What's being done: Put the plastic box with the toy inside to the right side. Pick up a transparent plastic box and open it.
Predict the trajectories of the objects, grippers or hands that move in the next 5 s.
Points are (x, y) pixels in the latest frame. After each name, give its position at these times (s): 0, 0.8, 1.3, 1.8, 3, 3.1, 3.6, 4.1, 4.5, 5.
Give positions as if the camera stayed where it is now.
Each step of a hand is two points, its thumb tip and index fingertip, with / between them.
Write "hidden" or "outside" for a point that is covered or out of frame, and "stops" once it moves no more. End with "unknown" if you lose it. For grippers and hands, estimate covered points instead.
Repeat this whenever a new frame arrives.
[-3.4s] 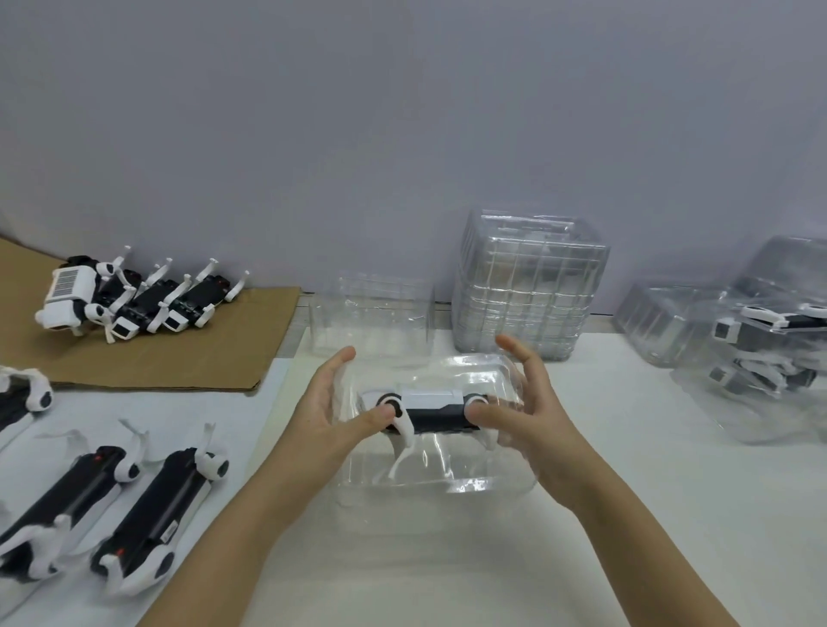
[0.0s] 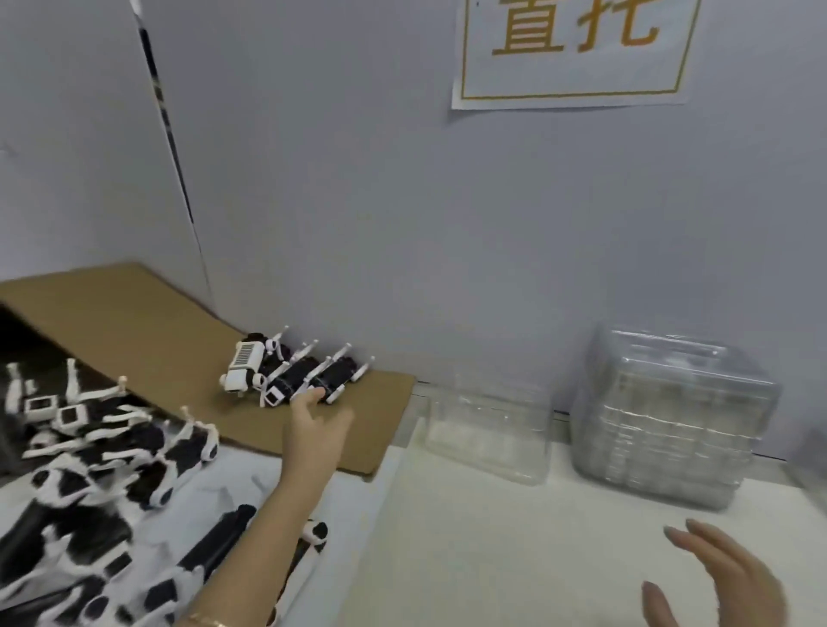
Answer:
bunch of nested clear plastic trays: (681, 385) (681, 385) (681, 385) (656, 390) (678, 344) (679, 347) (680, 341) (687, 330) (755, 392) (684, 464)
left hand: (350, 413)/(330, 390) (334, 433)/(340, 426) (377, 432)/(375, 431) (696, 572)/(665, 468) (708, 559)/(650, 452) (702, 548)/(644, 446) (592, 378)/(604, 376) (596, 359)/(614, 357) (690, 418)/(672, 391) (642, 495)/(661, 466)
right hand: (606, 541)/(617, 515) (519, 405)/(541, 347) (650, 450)/(618, 357) (643, 452)/(587, 358) (691, 409)/(635, 318) (689, 415)/(632, 326) (684, 409)/(632, 311) (692, 401)/(650, 289) (714, 510)/(767, 346) (635, 545)/(735, 440)

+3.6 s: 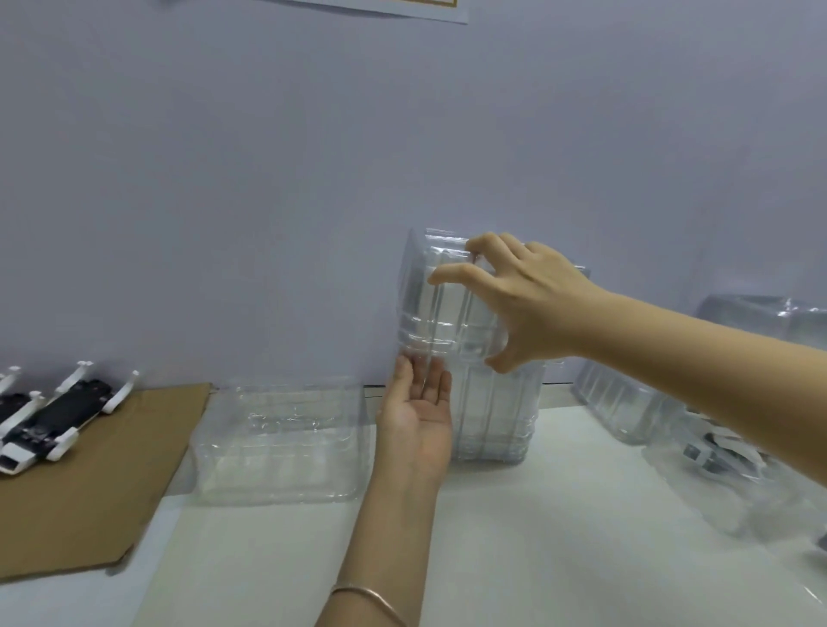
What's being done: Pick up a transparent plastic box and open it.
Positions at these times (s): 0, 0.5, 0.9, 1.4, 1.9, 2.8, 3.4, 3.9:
bunch of nested clear plastic trays: (485, 297) (485, 286) (549, 379) (486, 475) (512, 505) (501, 527) (536, 526) (535, 525)
left hand: (407, 352)/(419, 348) (401, 335)/(418, 329) (486, 438)/(469, 380) (450, 527)/(470, 475) (471, 506)/(462, 454) (417, 487)/(433, 469) (395, 478)/(412, 464) (398, 466)/(426, 459)
right hand: (496, 368)/(438, 269) (501, 363)/(447, 240) (529, 516)/(565, 301) (453, 580)/(542, 418) (471, 564)/(548, 393) (476, 533)/(536, 388) (482, 535)/(549, 394) (484, 535)/(557, 396)

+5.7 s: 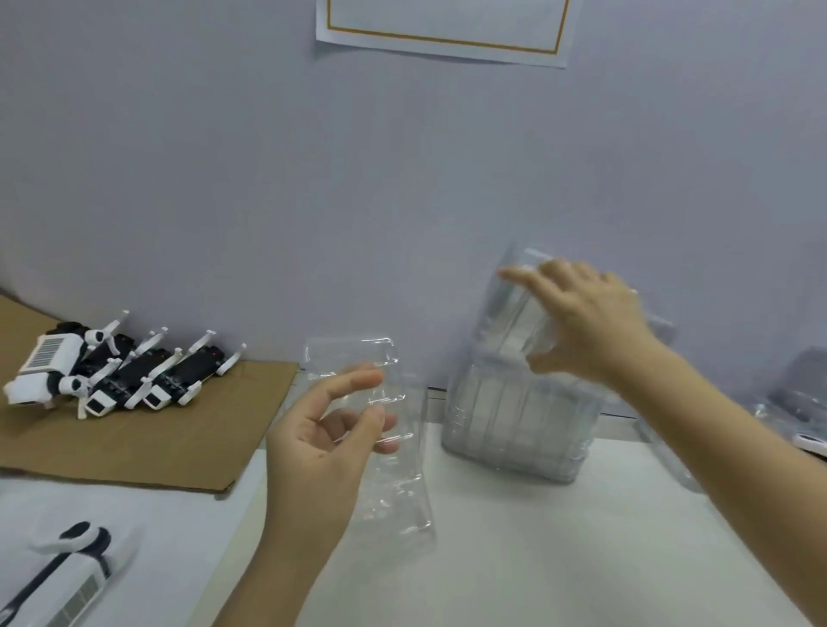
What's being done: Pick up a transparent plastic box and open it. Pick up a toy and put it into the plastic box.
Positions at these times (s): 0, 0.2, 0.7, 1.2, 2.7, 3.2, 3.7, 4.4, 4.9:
bunch of nested clear plastic trays: (562, 323) (535, 352) (537, 361) stops
clear plastic tray: (368, 446) (364, 438) (341, 488) hidden outside outside outside outside outside
black and white robot dog toy: (49, 367) (49, 367) (49, 367) (49, 367) (473, 509) (497, 439) (439, 511) (430, 563) (430, 562)
left hand: (377, 404)/(383, 373) (350, 393)/(355, 365) (255, 473)/(202, 424) unknown
right hand: (532, 360)/(502, 268) (485, 413)/(460, 321) (427, 555)/(421, 501) unknown

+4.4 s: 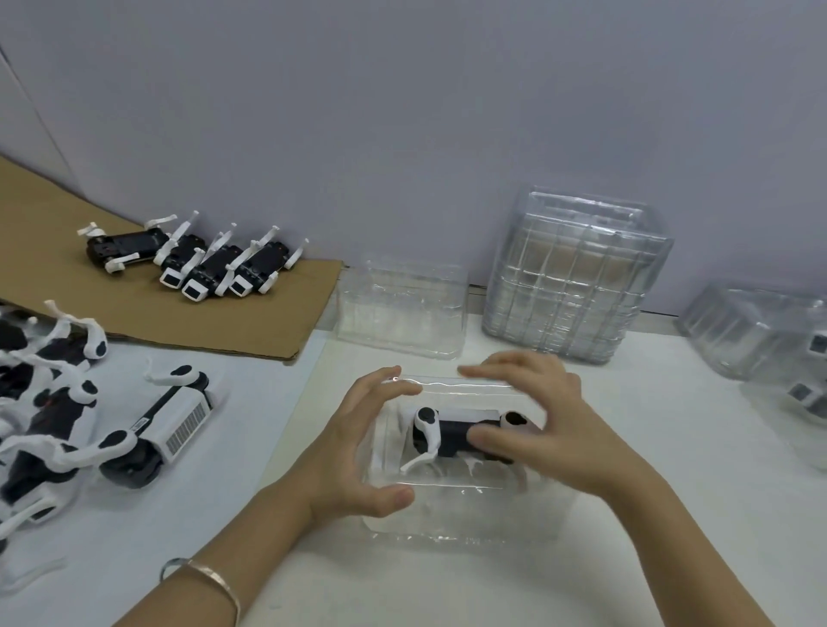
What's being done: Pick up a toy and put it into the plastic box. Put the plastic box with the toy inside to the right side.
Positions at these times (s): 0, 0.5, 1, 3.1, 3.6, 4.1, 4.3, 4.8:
clear plastic tray: (465, 459) (477, 459) (470, 437) hidden outside hidden hidden hidden
black and white robot dog toy: (465, 436) (467, 436) (459, 415) hidden outside hidden hidden hidden
left hand: (424, 490)/(424, 386) (448, 434)/(411, 357) (435, 381)/(397, 338) unknown
right hand: (469, 434)/(455, 377) (526, 446)/(518, 369) (515, 379)/(513, 342) unknown

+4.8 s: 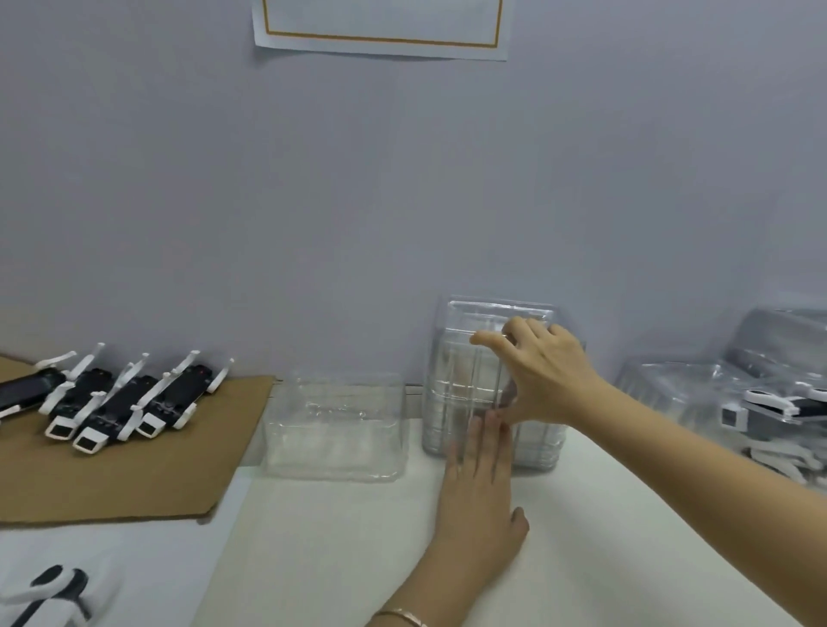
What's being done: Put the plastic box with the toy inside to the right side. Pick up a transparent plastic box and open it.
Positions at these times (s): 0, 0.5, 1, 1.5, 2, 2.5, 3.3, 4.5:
bunch of nested clear plastic trays: (501, 352) (503, 345) (505, 332) (525, 315) (540, 450) (532, 450) (553, 454) (548, 486)
clear plastic tray: hidden hidden hidden hidden hidden hidden (472, 483) (461, 501)
left hand: (524, 498)/(495, 412) (526, 514)/(492, 429) (535, 518)/(497, 426) (443, 422)/(450, 403) (482, 435)/(492, 425) (524, 456)/(517, 440) (518, 456)/(516, 437) (509, 460)/(517, 447)
right hand: (506, 437)/(488, 346) (511, 412)/(498, 342) (514, 385)/(503, 317) (525, 380)/(528, 296) (525, 564)/(594, 415) (496, 556)/(586, 422) (539, 553)/(618, 408) (546, 568)/(607, 399)

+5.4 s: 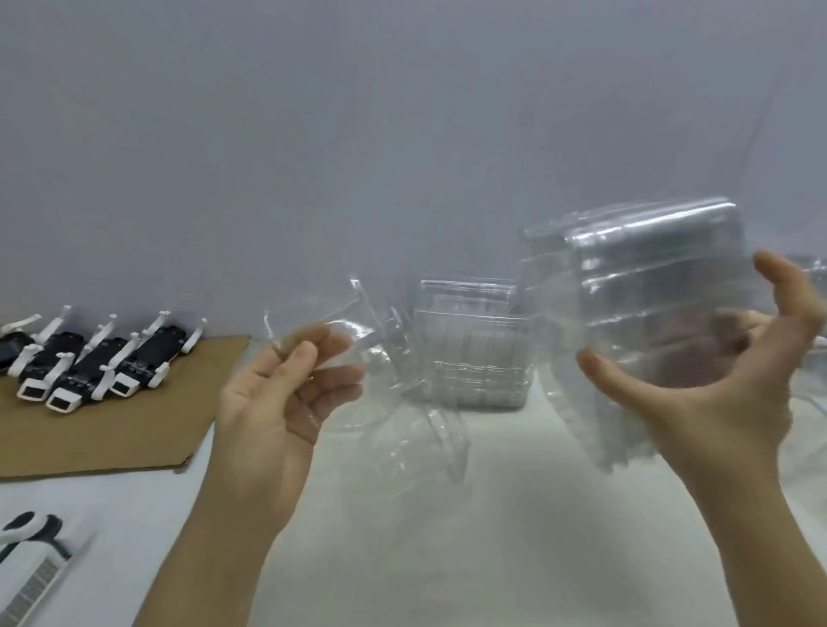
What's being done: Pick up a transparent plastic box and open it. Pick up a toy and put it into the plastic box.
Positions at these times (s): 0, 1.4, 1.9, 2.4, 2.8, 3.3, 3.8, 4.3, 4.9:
bunch of nested clear plastic trays: (646, 323) (476, 297) stops
clear plastic tray: (368, 381) (334, 506) (334, 506) (334, 506) (334, 506) (323, 509) (337, 543) (337, 542) (354, 464)
black and white robot dog toy: (88, 371) (88, 371) (175, 373) (291, 375) (416, 377) (348, 441) (333, 497) (335, 511) (342, 463)

